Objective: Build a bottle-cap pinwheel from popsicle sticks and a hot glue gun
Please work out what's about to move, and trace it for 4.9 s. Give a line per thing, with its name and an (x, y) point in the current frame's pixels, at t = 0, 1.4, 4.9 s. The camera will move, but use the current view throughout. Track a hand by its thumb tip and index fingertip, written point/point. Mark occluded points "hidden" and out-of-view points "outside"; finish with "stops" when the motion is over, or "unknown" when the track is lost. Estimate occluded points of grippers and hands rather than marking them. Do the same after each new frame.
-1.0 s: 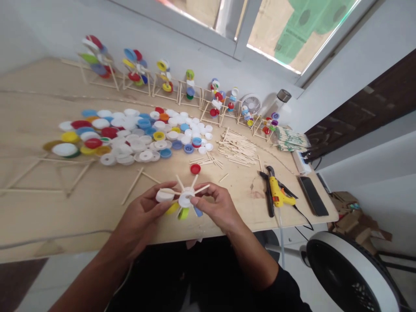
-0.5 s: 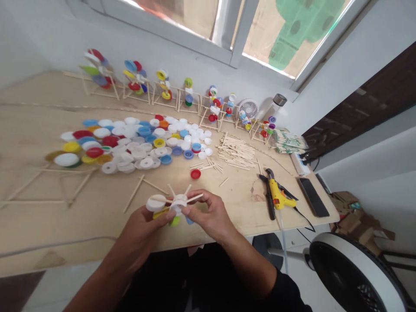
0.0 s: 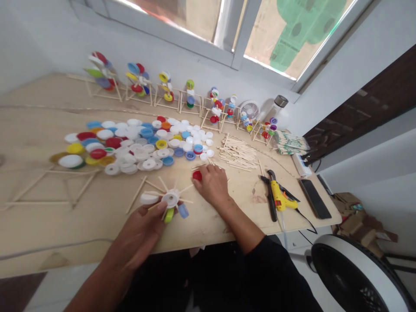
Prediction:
red bottle cap: (197, 176) (205, 192) (205, 192)
yellow hot glue gun: (279, 195) (278, 194) (270, 193)
left hand: (173, 201)/(169, 200) (183, 204)/(175, 200) (171, 207)/(158, 202)
right hand: (195, 179)/(198, 174) (285, 204)/(280, 193) (258, 200)/(259, 198)

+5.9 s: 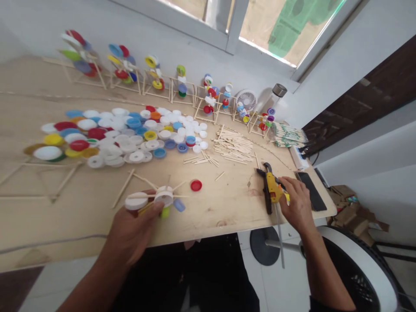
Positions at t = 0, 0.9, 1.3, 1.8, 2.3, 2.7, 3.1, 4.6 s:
bottle-cap pinwheel with white hub and stick spokes: (164, 197) (162, 199) (166, 200) (166, 203) (167, 205) (178, 211) (177, 206) (158, 198)
red bottle cap: (196, 185) (192, 193) (187, 198) (186, 201) (187, 206) (193, 223) (188, 222) (172, 209)
left hand: (166, 200)/(155, 197) (168, 211)/(153, 197) (171, 216)/(156, 199) (172, 218)/(157, 201) (171, 213)/(162, 199) (178, 219)/(178, 189) (176, 214)/(177, 202) (161, 201)/(160, 197)
right hand: (281, 194)/(276, 180) (191, 200)/(187, 190) (185, 206)/(183, 198) (181, 209)/(180, 203) (195, 200)/(191, 186) (172, 215)/(178, 207) (173, 209)/(181, 200) (188, 145)/(190, 140)

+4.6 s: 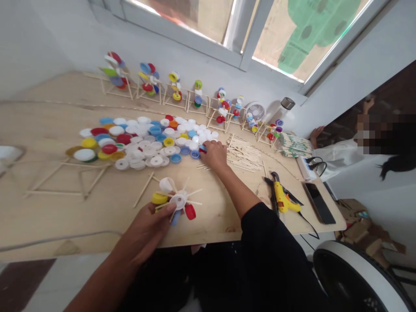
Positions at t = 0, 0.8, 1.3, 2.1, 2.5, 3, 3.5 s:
red bottle cap: (190, 211) (191, 212) (195, 211) (197, 211) (196, 210) (194, 206) (193, 203)
yellow hot glue gun: (281, 197) (281, 197) (281, 197) (281, 197) (282, 196) (254, 210) (229, 215)
light blue bottle cap: (203, 148) (206, 177) (212, 189) stops
red bottle cap: (202, 153) (205, 166) (207, 176) stops
right hand: (202, 153)/(203, 148) (203, 180)/(203, 176) (213, 193)/(210, 187) (295, 212)/(290, 199) (286, 207)/(281, 197) (245, 218)/(241, 219) (222, 223)/(229, 231)

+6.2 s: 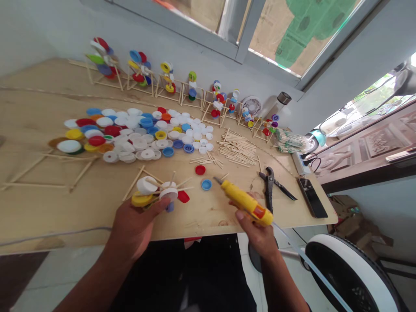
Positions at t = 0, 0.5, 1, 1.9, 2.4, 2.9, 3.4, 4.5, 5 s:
bottle-cap pinwheel with white hub and stick spokes: (168, 192) (170, 194) (168, 193) (169, 196) (174, 198) (175, 199) (183, 207) (170, 193) (170, 190)
red bottle cap: (183, 197) (185, 200) (183, 200) (182, 204) (186, 207) (186, 208) (188, 219) (170, 208) (171, 205)
yellow hot glue gun: (246, 202) (279, 189) (274, 189) stops
light blue bottle cap: (206, 185) (206, 185) (206, 185) (205, 187) (197, 194) (195, 197) (198, 211) (185, 203) (185, 199)
red bottle cap: (200, 170) (200, 170) (200, 170) (200, 170) (200, 170) (200, 170) (200, 170) (199, 170) (198, 181)
left hand: (177, 203)/(161, 192) (175, 202)/(161, 194) (175, 199)/(162, 192) (176, 204)/(166, 192) (180, 210)/(172, 194) (183, 214)/(173, 197) (185, 214)/(182, 201) (174, 196)/(170, 191) (170, 193)/(171, 188)
right hand: (236, 213)/(237, 216) (281, 195)/(277, 189) (284, 199)/(277, 186) (204, 192)/(201, 185) (195, 201)/(190, 192) (193, 203)/(189, 194) (193, 208)/(192, 196) (206, 180)/(200, 171) (195, 185)/(197, 181)

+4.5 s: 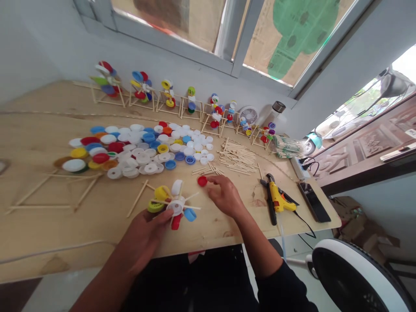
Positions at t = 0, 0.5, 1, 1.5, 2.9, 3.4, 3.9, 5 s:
yellow hot glue gun: (277, 198) (277, 198) (277, 195) (276, 196) (225, 217) (226, 217) (227, 216) (278, 196)
light blue bottle cap: (190, 215) (190, 211) (195, 213) (196, 214) (193, 206) (192, 207) (192, 206) hidden
red bottle cap: (202, 181) (201, 192) stops
left hand: (179, 209)/(175, 205) (175, 206)/(176, 202) (185, 209)/(178, 205) (189, 212)/(177, 206) (184, 217)/(170, 203) stops
right hand: (209, 191)/(203, 182) (199, 195)/(200, 192) (281, 206)/(276, 195) (281, 204)/(278, 196) (218, 226)/(227, 234) (219, 226)/(226, 233) (220, 224)/(227, 231) (281, 202)/(277, 197)

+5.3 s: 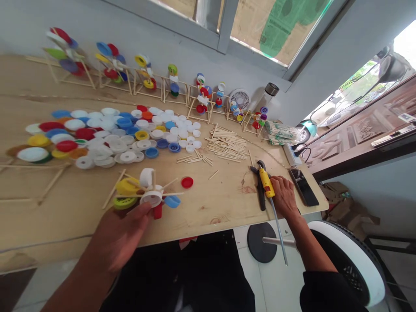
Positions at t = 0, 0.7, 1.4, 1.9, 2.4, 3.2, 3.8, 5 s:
bottle-cap pinwheel with white hub and stick spokes: hidden (144, 200) (146, 199) (150, 202) (151, 203) (156, 205) (157, 202) (128, 190)
red bottle cap: hidden (146, 214) (144, 217) (146, 220) (147, 219) (147, 225) hidden hidden
light blue bottle cap: hidden (162, 203) (161, 208) (164, 210) (165, 210) (166, 220) (159, 219) (140, 204)
red bottle cap: (187, 182) (187, 182) (180, 192) (178, 198) (176, 199) (178, 210) (172, 216) (153, 195)
right hand: (271, 188)/(267, 183) (202, 195)/(200, 184) (176, 199)/(176, 193) (175, 206)/(174, 200) (172, 206)/(173, 202) (176, 197)/(172, 192) (158, 205)/(165, 207) (184, 165)/(181, 166)

